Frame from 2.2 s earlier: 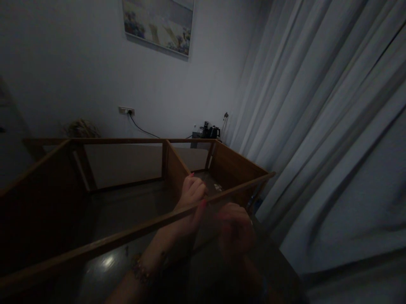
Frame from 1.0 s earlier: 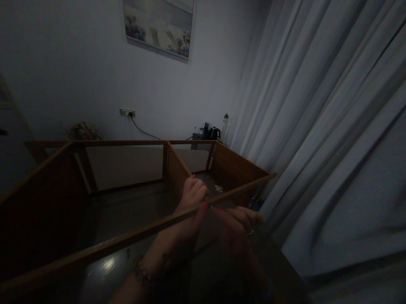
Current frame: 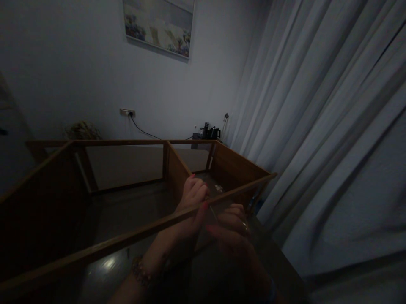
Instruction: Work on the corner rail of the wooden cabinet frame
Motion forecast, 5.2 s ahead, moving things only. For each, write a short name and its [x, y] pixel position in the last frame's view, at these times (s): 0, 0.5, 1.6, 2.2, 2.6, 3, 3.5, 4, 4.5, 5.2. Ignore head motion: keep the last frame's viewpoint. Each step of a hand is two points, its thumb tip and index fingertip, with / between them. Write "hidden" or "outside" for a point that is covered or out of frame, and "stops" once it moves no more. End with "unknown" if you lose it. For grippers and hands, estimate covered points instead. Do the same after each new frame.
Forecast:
left hand: [208, 201]/[211, 203] [209, 201]/[212, 204] [209, 200]/[210, 203] [209, 200]/[209, 203] [210, 199]/[210, 204] [209, 201]/[209, 203] [211, 200]/[211, 204] [209, 200]/[211, 204] [210, 202]/[218, 204] [209, 202]/[220, 204]
right hand: [218, 224]/[206, 232] [215, 233]/[209, 237] [232, 219]/[222, 213] [225, 220]/[228, 240] [219, 222]/[227, 238] [222, 235]/[212, 237] [224, 239]/[207, 232] [212, 246]/[208, 232] [217, 229]/[212, 226] [234, 210]/[227, 205]

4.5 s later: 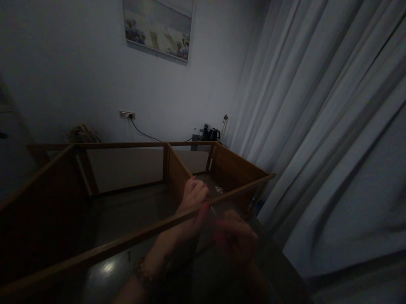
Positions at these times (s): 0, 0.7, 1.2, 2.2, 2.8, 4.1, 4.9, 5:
left hand: [210, 203]/[218, 205] [210, 204]/[220, 205] [209, 199]/[210, 205] stops
right hand: [218, 230]/[213, 227] [234, 211]/[227, 206] [232, 220]/[220, 218] [226, 231]/[200, 220] [216, 237]/[205, 235] [235, 216]/[226, 210] [227, 223]/[213, 226] [229, 224]/[220, 221]

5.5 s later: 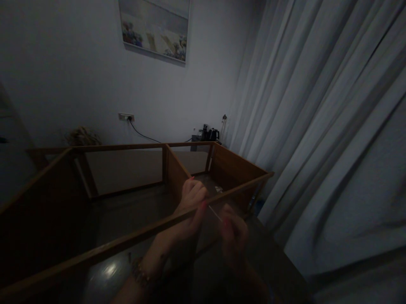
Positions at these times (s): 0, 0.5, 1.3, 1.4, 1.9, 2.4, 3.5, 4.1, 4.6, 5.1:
right hand: [222, 216]/[222, 235] [220, 216]/[220, 235] [224, 219]/[217, 224] [224, 219]/[216, 224] [225, 218]/[224, 222] [226, 221]/[220, 211] [222, 224]/[210, 226] [223, 228]/[211, 228] [221, 227]/[207, 228] [220, 221]/[212, 232]

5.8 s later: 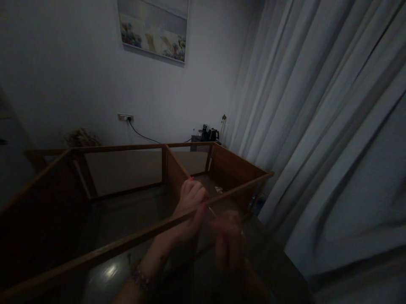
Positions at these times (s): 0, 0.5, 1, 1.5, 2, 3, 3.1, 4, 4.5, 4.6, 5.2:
left hand: [206, 201]/[207, 205] [205, 201]/[207, 205] [205, 201]/[207, 205] [206, 201]/[209, 206] [206, 203]/[216, 204] [205, 202]/[208, 204] stops
right hand: [222, 231]/[209, 227] [224, 230]/[215, 226] [231, 230]/[217, 224] [234, 220]/[219, 234] [222, 228]/[211, 229] [220, 228]/[212, 229] [221, 230]/[212, 230] [215, 231]/[208, 236] [223, 231]/[215, 229] [224, 231]/[217, 226] [229, 229]/[215, 226]

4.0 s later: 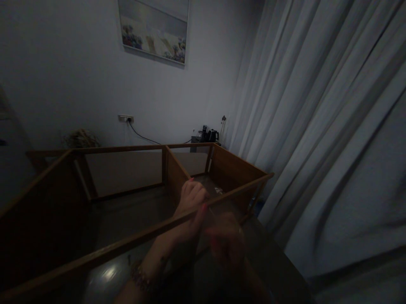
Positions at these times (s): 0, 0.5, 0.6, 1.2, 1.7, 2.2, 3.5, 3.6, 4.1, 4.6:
right hand: [215, 232]/[208, 236] [223, 232]/[215, 230] [224, 232]/[217, 227] [229, 230]/[215, 227] [230, 229]/[214, 231] [227, 224]/[215, 215] [218, 231]/[210, 229] [220, 232]/[209, 230] [224, 231]/[213, 229] [228, 221]/[222, 221]

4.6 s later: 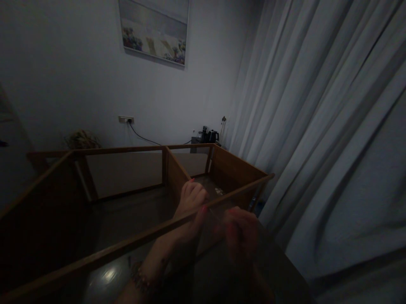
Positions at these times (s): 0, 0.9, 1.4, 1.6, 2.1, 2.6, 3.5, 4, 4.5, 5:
right hand: [228, 222]/[222, 222] [221, 220]/[219, 245] [223, 239]/[208, 231] [226, 236]/[208, 229] [217, 242]/[208, 231] [223, 234]/[213, 228] [225, 224]/[218, 223] [228, 221]/[220, 223] [226, 226]/[226, 240] [226, 229]/[219, 237]

